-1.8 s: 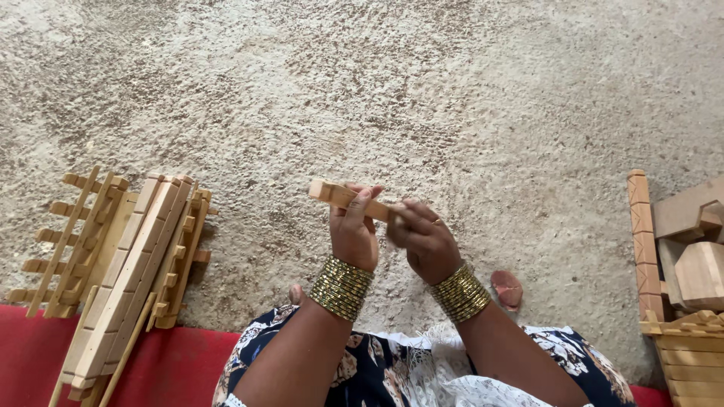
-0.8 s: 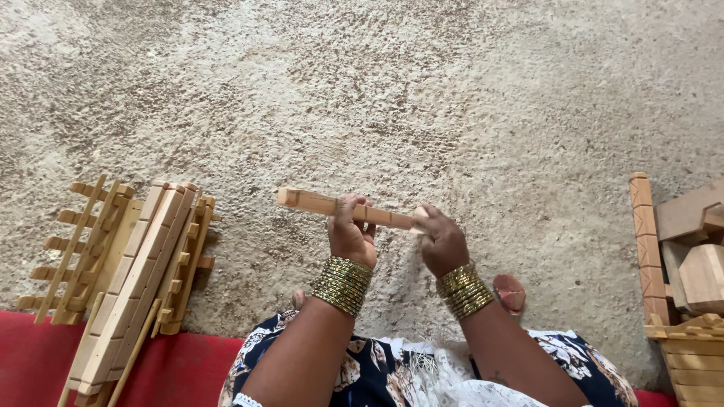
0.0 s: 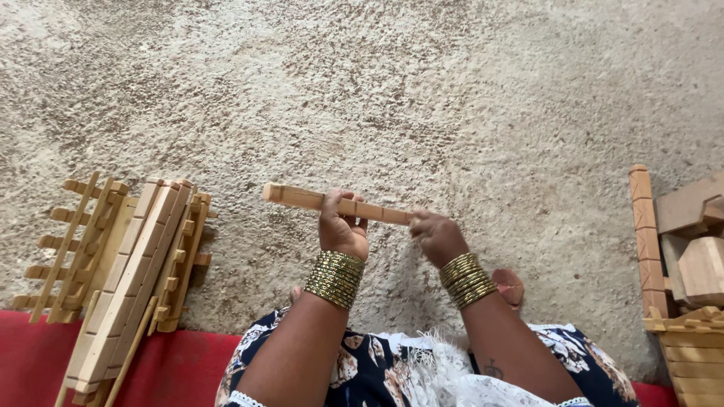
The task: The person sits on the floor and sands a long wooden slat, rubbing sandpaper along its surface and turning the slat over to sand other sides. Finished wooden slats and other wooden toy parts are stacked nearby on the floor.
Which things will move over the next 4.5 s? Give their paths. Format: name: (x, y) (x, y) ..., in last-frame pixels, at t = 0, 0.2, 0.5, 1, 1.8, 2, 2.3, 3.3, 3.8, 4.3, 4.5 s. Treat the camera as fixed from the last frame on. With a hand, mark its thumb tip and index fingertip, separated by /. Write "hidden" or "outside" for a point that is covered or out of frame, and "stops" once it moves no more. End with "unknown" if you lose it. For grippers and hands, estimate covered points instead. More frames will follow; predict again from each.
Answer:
long grooved wooden slat: (345, 207) (347, 208) (346, 210) (370, 217) (382, 223) (385, 224) (349, 210) (360, 184) (457, 247) (434, 200) (392, 200)
small piece of sandpaper: (414, 224) (433, 215) (428, 215) (380, 218) (405, 224) (412, 226) (419, 228) (415, 222) (497, 187) (444, 201) (416, 224)
left hand: (339, 189)/(344, 193) (331, 186)/(337, 194) (321, 186)/(327, 196) (359, 202)/(364, 201) (378, 212)/(399, 207) (382, 201)/(388, 210) (304, 187)/(327, 196) (360, 194)/(382, 205) (445, 250)/(449, 275) (426, 215)/(427, 221) (406, 200)/(414, 202)
right hand: (425, 227)/(416, 231) (445, 223)/(433, 208) (435, 227)/(428, 210) (394, 237)/(384, 212) (395, 242)/(395, 214) (393, 238)/(399, 223) (406, 226)/(422, 234) (433, 207)/(409, 218) (486, 177)/(478, 178) (421, 205)/(430, 188) (406, 217)/(414, 194)

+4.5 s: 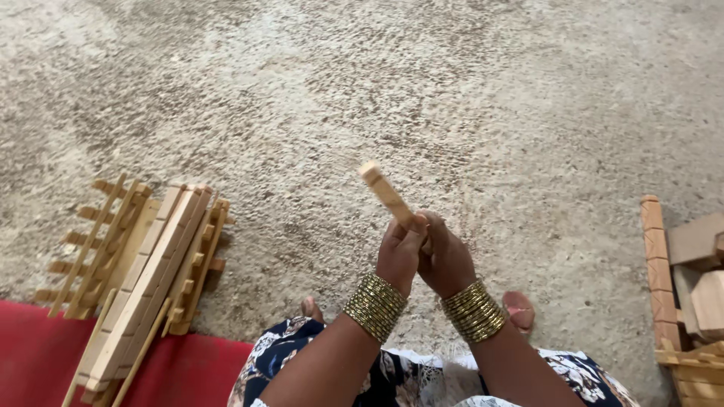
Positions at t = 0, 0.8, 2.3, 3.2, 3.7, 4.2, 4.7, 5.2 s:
long grooved wooden slat: (405, 217) (363, 176) (464, 240) (413, 227) (402, 231) (403, 242) (411, 244) (405, 234)
small piece of sandpaper: (428, 242) (407, 256) (533, 222) hidden hidden hidden hidden hidden
left hand: (419, 218)/(426, 220) (374, 198)/(386, 199) (406, 207)/(440, 229) (394, 211)/(394, 205) (355, 187)/(365, 211) (386, 223)/(389, 237) (396, 215)/(403, 231) (379, 196)/(392, 202)
right hand: (417, 234)/(426, 212) (392, 256)/(401, 258) (555, 211)/(549, 213) (437, 221)/(421, 222) (435, 215)/(421, 235) (421, 213)/(406, 242) (443, 209)/(418, 233) (433, 222)/(405, 208)

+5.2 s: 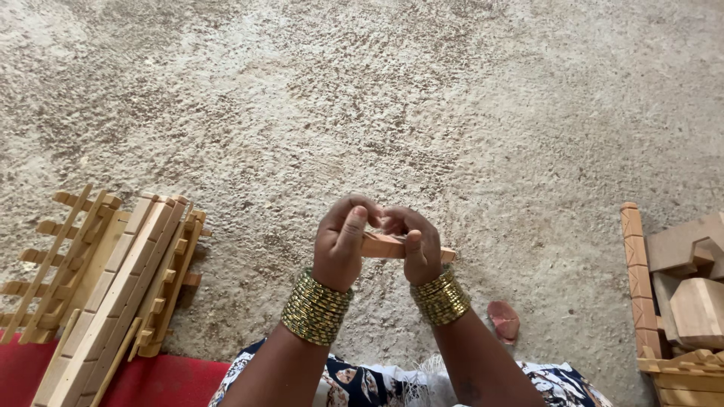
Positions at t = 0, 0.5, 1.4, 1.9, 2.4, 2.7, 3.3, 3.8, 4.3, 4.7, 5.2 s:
long grooved wooden slat: (389, 246) (387, 242) (378, 238) (379, 233) (388, 238) (384, 230) (385, 236) (405, 242) (365, 227) (367, 232) (353, 252)
small piece of sandpaper: hidden hidden (388, 238) (390, 231) (389, 237) (423, 235) (422, 238) (421, 241) (426, 244) (452, 272) (439, 269)
left hand: (362, 208)/(375, 214) (355, 203)/(364, 201) (354, 209)/(359, 200) (354, 205)/(355, 196) (377, 220)/(378, 207) (351, 192)/(350, 191) (383, 217)/(362, 204) (397, 223)/(379, 230) (399, 227)/(408, 225) (392, 240)/(396, 235) (361, 244)/(382, 249)
right hand: (417, 233)/(389, 218) (451, 218)/(423, 219) (388, 231)/(374, 228) (406, 211)/(397, 202) (396, 240)/(381, 237) (426, 227)/(414, 235) (361, 248)/(378, 223) (404, 229)/(414, 241) (416, 228)/(426, 239) (446, 270)/(455, 256) (440, 273)/(451, 256)

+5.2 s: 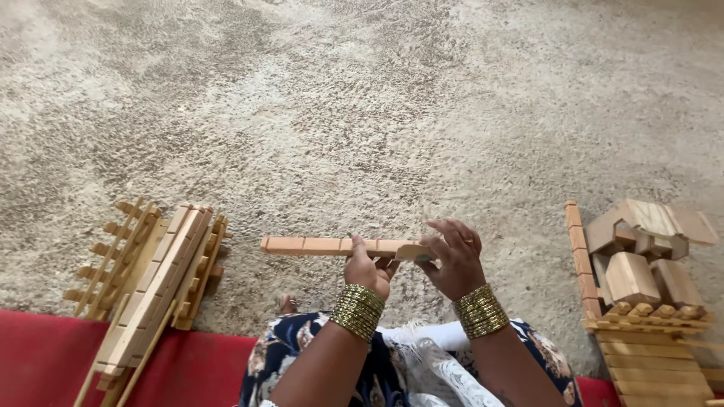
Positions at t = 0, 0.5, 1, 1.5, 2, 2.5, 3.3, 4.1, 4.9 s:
long grooved wooden slat: (346, 246) (351, 246) (369, 246) (377, 242) (387, 234) (409, 240) (384, 223) (350, 220) (349, 242)
small piece of sandpaper: (415, 253) (426, 258) (398, 262) (378, 262) (382, 220) (417, 219) (387, 236) (366, 257) (369, 261)
left hand: (352, 239)/(370, 244) (354, 239)/(357, 242) (367, 237)/(370, 236) (362, 235)/(386, 239) (376, 231)/(395, 231) (405, 238)/(413, 238) (378, 227)/(394, 231) (338, 211)/(358, 213) (355, 244)/(359, 250)
right hand: (416, 257)/(423, 241) (424, 257)/(424, 256) (392, 266)/(393, 248) (374, 275)/(378, 241) (393, 251)/(391, 223) (413, 233)/(420, 212) (396, 247)/(394, 225) (383, 258)/(366, 253) (384, 261)/(366, 251)

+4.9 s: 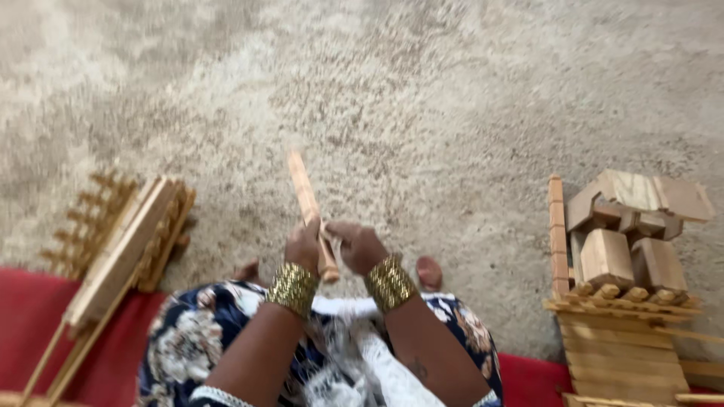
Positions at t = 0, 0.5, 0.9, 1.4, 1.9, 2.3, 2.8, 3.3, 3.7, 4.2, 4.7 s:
long grooved wooden slat: (311, 215) (322, 180) (336, 190) (316, 213) (323, 203) (355, 202) (340, 193) (372, 217) (340, 198) (337, 196) (372, 227)
small piece of sandpaper: (327, 233) (355, 234) (378, 235) (405, 242) (382, 235) (357, 225) (339, 225) (376, 202) (337, 220) (335, 228) (382, 210)
left hand: (315, 216)/(323, 223) (340, 183)/(338, 185) (350, 198)/(351, 202) (326, 226)/(328, 221) (331, 211)/(335, 207) (345, 206)/(359, 210) (331, 203)/(350, 216) (359, 224)/(369, 233) (340, 212)/(343, 220) (337, 210)/(347, 218) (363, 225)/(372, 245)
right hand: (341, 233)/(325, 223) (332, 211)/(331, 199) (369, 235)/(363, 230) (403, 251)/(396, 231) (383, 240)/(375, 226) (367, 236)/(354, 220) (348, 238)/(340, 229) (379, 218)/(369, 202) (345, 227)/(336, 220) (340, 231)/(330, 232) (378, 210)/(378, 203)

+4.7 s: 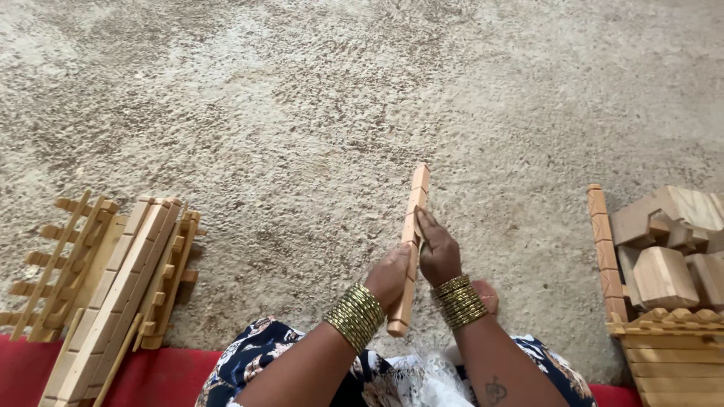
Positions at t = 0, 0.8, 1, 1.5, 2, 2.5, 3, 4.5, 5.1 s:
long grooved wooden slat: (409, 246) (400, 262) (409, 251) (375, 226) (374, 224) (368, 224) (377, 224) (379, 238) (373, 234)
small piece of sandpaper: (419, 227) (414, 229) (413, 230) (410, 231) (418, 229) (376, 224) (423, 231) (379, 214) (414, 237)
left hand: (401, 246)/(408, 265) (408, 243)/(414, 256) (385, 229)/(415, 234) (354, 213)/(368, 207) (336, 214)/(341, 198) (320, 213)/(324, 211) (334, 199)/(339, 202) (369, 214)/(383, 203) (316, 225)/(350, 215)
right hand: (415, 227)/(412, 219) (390, 252)/(396, 239) (394, 236)/(408, 228) (405, 231)/(399, 216) (421, 232)/(409, 220) (383, 227)/(373, 216) (421, 233)/(414, 219) (378, 243)/(372, 223) (417, 239)/(406, 230)

